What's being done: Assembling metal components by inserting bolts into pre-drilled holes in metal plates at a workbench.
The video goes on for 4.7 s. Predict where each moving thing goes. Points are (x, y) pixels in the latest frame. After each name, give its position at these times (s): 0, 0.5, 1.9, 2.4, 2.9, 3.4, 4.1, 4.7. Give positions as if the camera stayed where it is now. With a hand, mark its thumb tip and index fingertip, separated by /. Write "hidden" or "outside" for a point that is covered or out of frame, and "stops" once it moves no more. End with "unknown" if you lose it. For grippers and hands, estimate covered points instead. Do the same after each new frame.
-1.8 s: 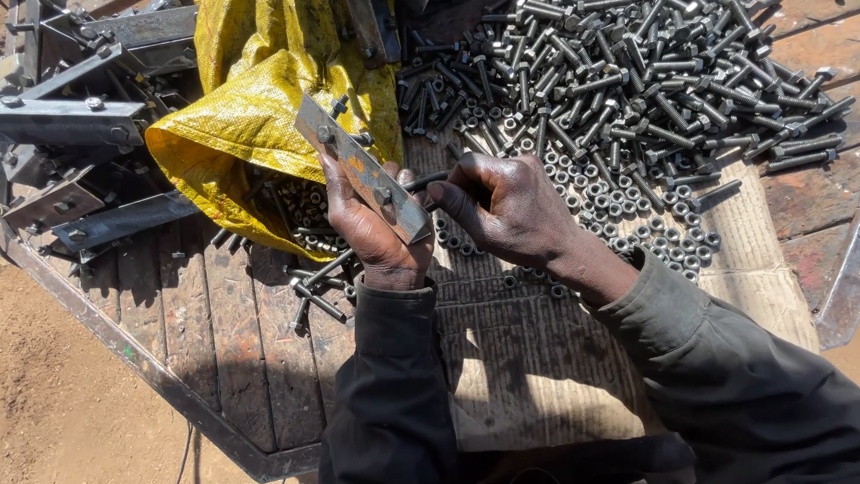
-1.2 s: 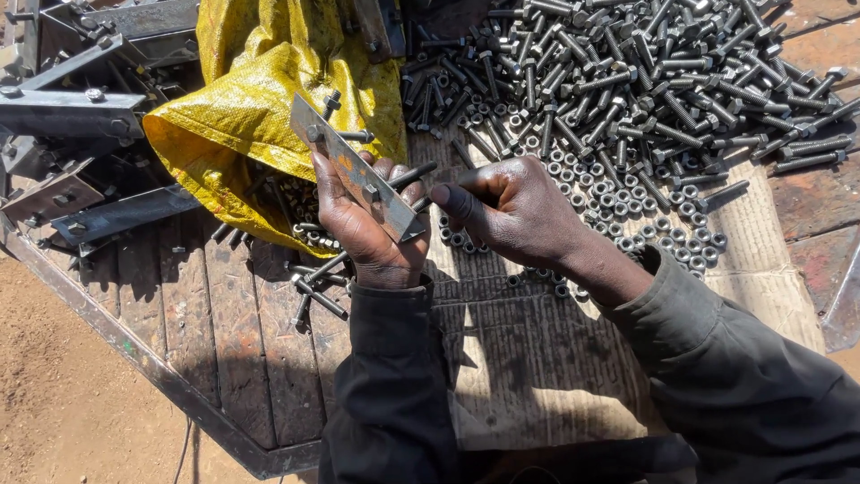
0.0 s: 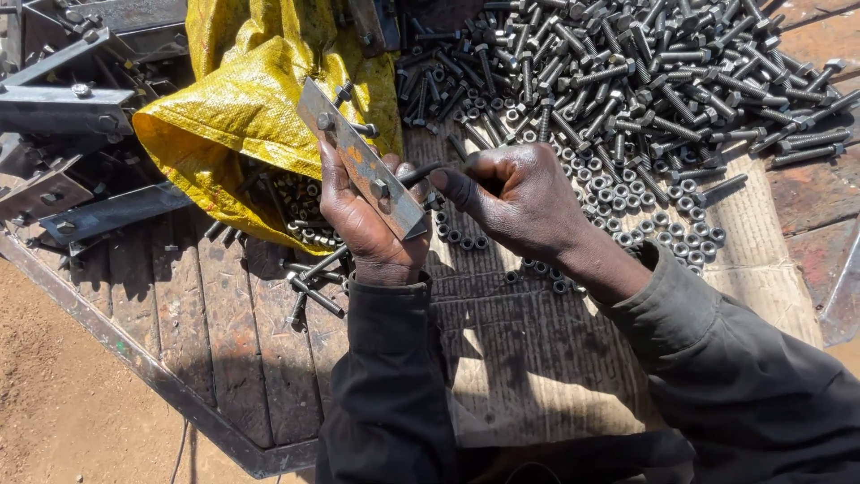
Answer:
metal angle bracket fitted with bolts: (363, 159) (366, 157) (382, 154) (378, 155) (383, 158) stops
left hand: (320, 136)/(371, 148) (329, 137)/(376, 149) (392, 134)/(380, 120) (383, 127)/(397, 148) (404, 132)/(401, 145) (399, 143)/(396, 155) (405, 138)/(406, 153) (413, 147)/(406, 150)
right hand: (444, 176)/(458, 202) (432, 190)/(451, 209) (519, 118)/(497, 102) (460, 167)/(447, 156) (459, 157)/(460, 147) (454, 156)/(460, 150) (451, 154)/(456, 155) (455, 139)/(467, 170)

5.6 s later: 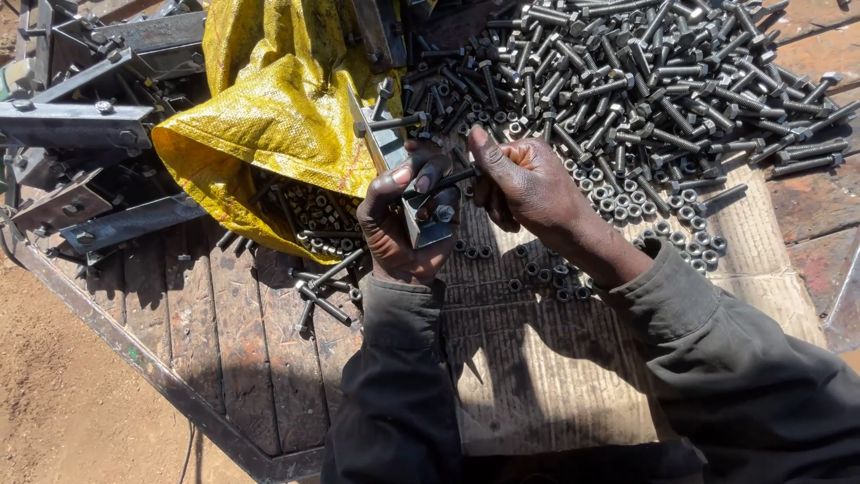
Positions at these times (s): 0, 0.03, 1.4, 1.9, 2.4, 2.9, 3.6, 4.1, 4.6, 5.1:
metal angle bracket fitted with bolts: (394, 169) (393, 170) (389, 171) (385, 171) (387, 170) (222, 258) (52, 192) (95, 187) stops
small steel hex nut: (477, 169) (476, 168) (460, 171) (457, 177) (461, 181) hidden hidden hidden hidden hidden
left hand: (411, 174)/(409, 150) (410, 175)/(408, 150) (399, 181)/(399, 147) (403, 176)/(401, 145) (410, 177)/(404, 144) (244, 241)/(239, 244) (175, 156)/(133, 156) (390, 146)/(373, 132) (447, 164)/(456, 151) (481, 161)/(485, 158)
right hand: (477, 137)/(478, 195) (482, 130)/(475, 184) (472, 127)/(457, 161) (475, 126)/(462, 161) (466, 138)/(476, 196) (450, 163)/(468, 210) (456, 161)/(467, 210) (676, 4)/(679, 41) (611, 84)/(647, 40) (611, 76)/(645, 43)

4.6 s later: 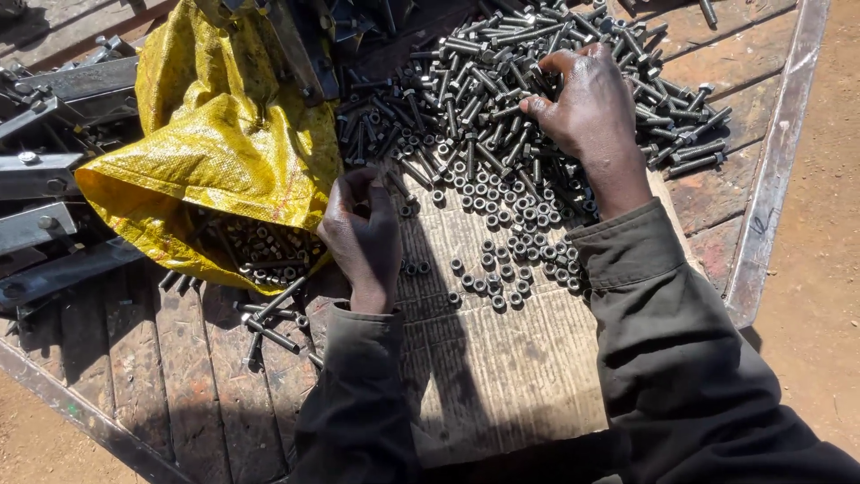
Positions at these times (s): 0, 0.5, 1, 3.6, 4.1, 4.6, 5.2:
stack of metal angle brackets: hidden hidden hidden outside outside outside (790, 53)
left hand: (370, 187)/(377, 175) (400, 182)/(404, 179) (455, 199)/(461, 201) (471, 209)/(471, 210) (473, 212)/(474, 213) stops

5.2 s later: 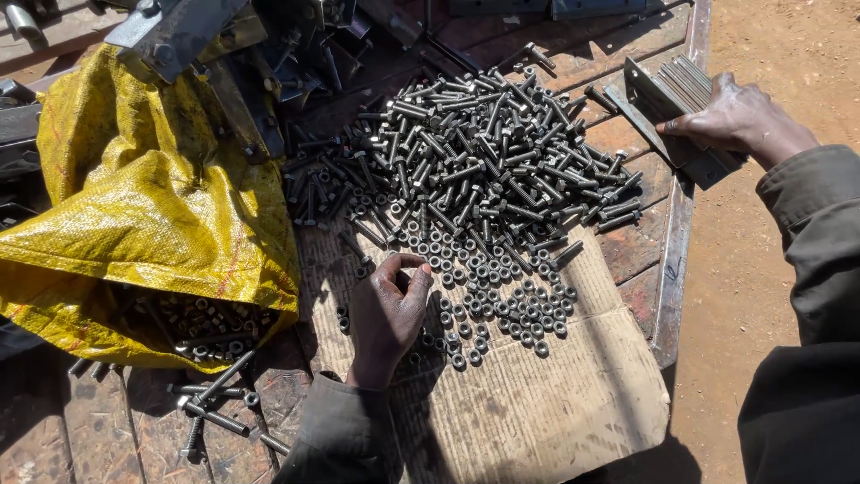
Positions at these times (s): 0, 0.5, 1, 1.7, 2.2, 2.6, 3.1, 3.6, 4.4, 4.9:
stack of metal angle brackets: (679, 118) (712, 243) (592, 299) (361, 408) (359, 404) (335, 401) (307, 411) (309, 421) (325, 412) (352, 400)
bare metal angle bracket with holes: hidden hidden hidden hidden hidden hidden hidden hidden (350, 445) outside
left hand: (428, 265)/(430, 271) (424, 264)/(424, 271) (361, 284)/(365, 273) outside outside (318, 483)/(227, 480) outside/(215, 456) outside outside outside
right hand: (658, 122)/(719, 77) (729, 239)/(719, 235) unknown

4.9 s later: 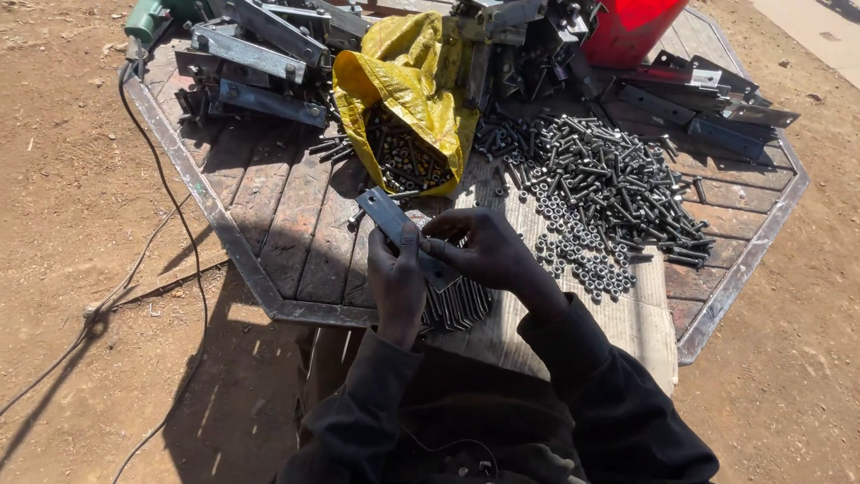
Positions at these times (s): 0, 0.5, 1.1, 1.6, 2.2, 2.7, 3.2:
bare metal angle bracket with holes: (406, 238) (413, 245) (418, 250) (425, 254) (428, 245) (429, 247) (436, 254)
small bunch of steel bolts: hidden hidden hidden hidden (416, 116) (453, 157) (459, 209)
left hand: (413, 224)/(412, 221) (416, 245)/(419, 246) (421, 249)/(422, 256) (418, 241)/(426, 238) (416, 212)/(432, 239) (390, 219)/(418, 237) (401, 220)/(435, 236)
right hand: (425, 236)/(424, 229) (401, 155)/(406, 136) (399, 151)/(414, 148) (407, 153)/(423, 143) (415, 129)/(418, 118) (440, 166)/(442, 124) (449, 215)/(450, 186)

